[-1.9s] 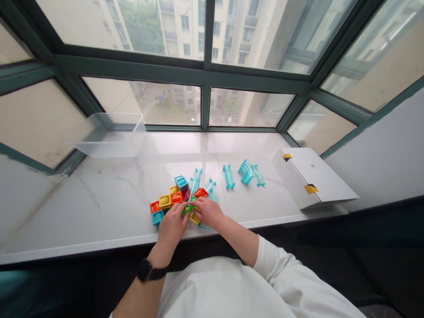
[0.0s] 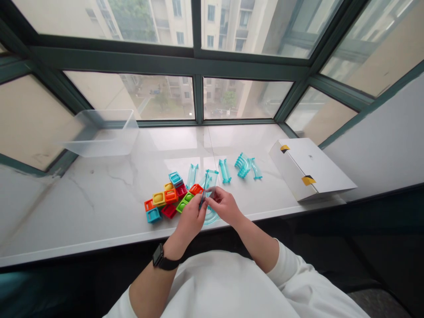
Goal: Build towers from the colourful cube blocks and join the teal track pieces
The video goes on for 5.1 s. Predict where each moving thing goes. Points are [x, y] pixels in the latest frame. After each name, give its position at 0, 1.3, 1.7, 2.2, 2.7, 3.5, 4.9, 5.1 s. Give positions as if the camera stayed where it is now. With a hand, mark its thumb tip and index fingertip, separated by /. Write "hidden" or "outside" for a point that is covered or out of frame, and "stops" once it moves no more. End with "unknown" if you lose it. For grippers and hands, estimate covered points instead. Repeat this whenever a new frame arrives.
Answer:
straight teal track piece: [209, 184] [220, 181] [224, 171] [226, 165] [225, 166] stops
left hand: [206, 202]/[205, 207] [215, 203]/[220, 193] [222, 188]/[226, 185] [225, 178]/[228, 176] [222, 179]/[227, 175] [222, 180]/[226, 173] [194, 198]/[194, 191] [191, 202]/[191, 195]
right hand: [207, 199]/[206, 193] [221, 191]/[219, 191] [228, 185]/[231, 172] [233, 177]/[229, 174] stops

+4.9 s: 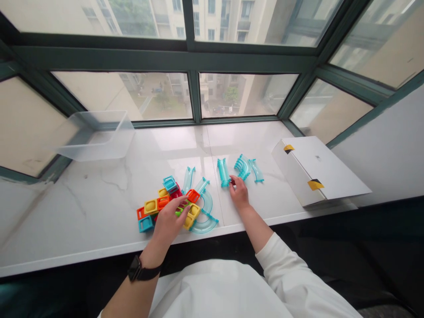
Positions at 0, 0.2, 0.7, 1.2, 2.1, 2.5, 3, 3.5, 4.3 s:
orange cube block: [164, 202] [164, 202] [164, 202] [164, 202] [164, 202] [165, 202] [176, 200] [201, 208] [209, 209]
yellow cube block: [151, 207] [151, 207] [151, 207] [151, 207] [152, 207] [156, 204] [161, 199] hidden hidden
left hand: [188, 206]/[188, 198] [185, 210]/[185, 202] [189, 213]/[190, 205] [193, 213]/[193, 212] [160, 214]/[160, 206] [163, 208]/[165, 197] [174, 205]/[174, 193] [198, 213]/[202, 201] [201, 221]/[202, 211]
right hand: [232, 183]/[229, 177] [232, 183]/[229, 177] [233, 190]/[232, 184] [219, 204]/[215, 200] [217, 204]/[214, 199] [217, 204]/[214, 199] [217, 204]/[214, 199] [201, 215]/[201, 200] [218, 208]/[211, 196]

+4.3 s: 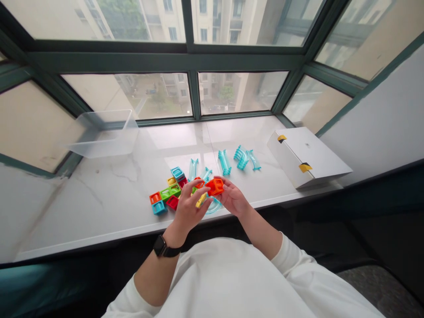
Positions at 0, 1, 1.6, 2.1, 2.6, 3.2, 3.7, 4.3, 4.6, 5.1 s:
orange cube block: [215, 186] [231, 186] [255, 179] stops
orange cube block: [198, 184] [198, 184] [198, 184] [198, 184] [198, 184] [198, 184] [198, 184] [197, 183] [201, 178] [211, 177]
left hand: [208, 197]/[209, 189] [213, 198]/[209, 188] [198, 195]/[198, 192] [197, 195]/[198, 192] [197, 194]/[198, 192] [197, 195]/[199, 193] [196, 195]/[199, 193] [196, 195]/[199, 193] [196, 195]/[199, 193] [198, 194]/[199, 189]
right hand: [223, 185]/[216, 177] [231, 189]/[230, 187] [251, 182]/[255, 178] [248, 182]/[250, 177] [248, 182]/[251, 177] [223, 190]/[220, 184] [207, 176]/[204, 174] [197, 189]/[201, 181] [200, 182]/[203, 179] [215, 176]/[212, 178]

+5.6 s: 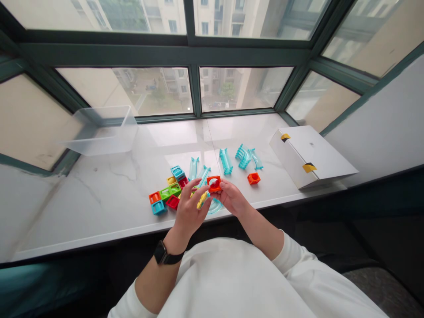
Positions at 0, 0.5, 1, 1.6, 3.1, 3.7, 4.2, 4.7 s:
orange cube block: [214, 185] [211, 185] [216, 185] [216, 189] [256, 174] stops
left hand: [209, 197]/[209, 187] [208, 196]/[209, 191] [213, 197]/[206, 183] [213, 197]/[212, 183] [254, 179]/[254, 168] [252, 180]/[254, 170] [252, 180]/[254, 170] [254, 183]/[251, 167]
right hand: [219, 182]/[212, 182] [218, 187]/[210, 184] [218, 192]/[217, 188] [221, 195]/[213, 185] [248, 181]/[253, 173] stops

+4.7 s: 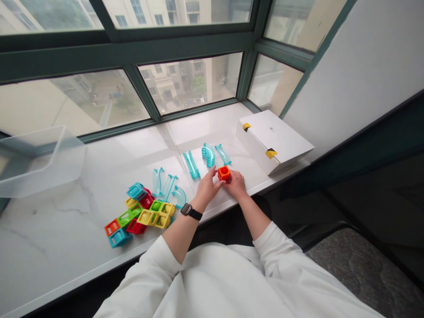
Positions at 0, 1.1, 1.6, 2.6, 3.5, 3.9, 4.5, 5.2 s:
curved teal track piece: [180, 194] [180, 194] [180, 194] [166, 194] [163, 189] [173, 191] [177, 182] [206, 152]
left hand: [223, 182]/[217, 167] [152, 214]/[156, 207] [166, 215]/[170, 208] [166, 206]/[162, 198] [162, 196]/[166, 205] [156, 191]/[156, 192] [162, 178]/[169, 180] [208, 159]/[199, 145]
right hand: [221, 181]/[224, 171] [184, 199]/[180, 199] [186, 199]/[182, 199] [173, 202]/[163, 196] [172, 207]/[165, 202] [184, 201]/[177, 197] [189, 193]/[182, 191] [215, 163]/[211, 159]

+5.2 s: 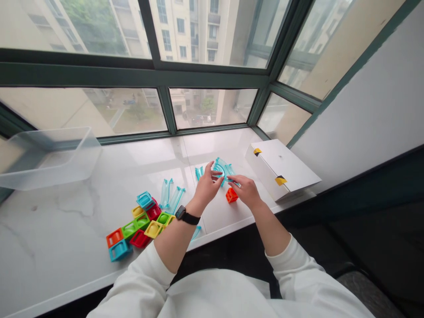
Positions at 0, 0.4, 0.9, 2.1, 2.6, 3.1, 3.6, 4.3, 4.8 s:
curved teal track piece: [197, 232] [197, 232] [197, 232] [197, 232] [197, 232] [197, 232] [192, 232] [195, 209] [186, 214]
left hand: [223, 178]/[216, 163] [219, 177]/[219, 174] [220, 176]/[220, 174] [218, 176]/[219, 174] [206, 174]/[206, 171] [170, 222]/[174, 219] [173, 235]/[178, 230] [177, 233]/[176, 222] [178, 220]/[166, 200]
right hand: [229, 182]/[226, 178] [228, 177]/[224, 174] [226, 177]/[223, 174] [226, 178]/[222, 175] [226, 176]/[222, 173] [195, 235]/[188, 223] [200, 242]/[192, 232] [195, 226]/[196, 212] [182, 233]/[181, 214]

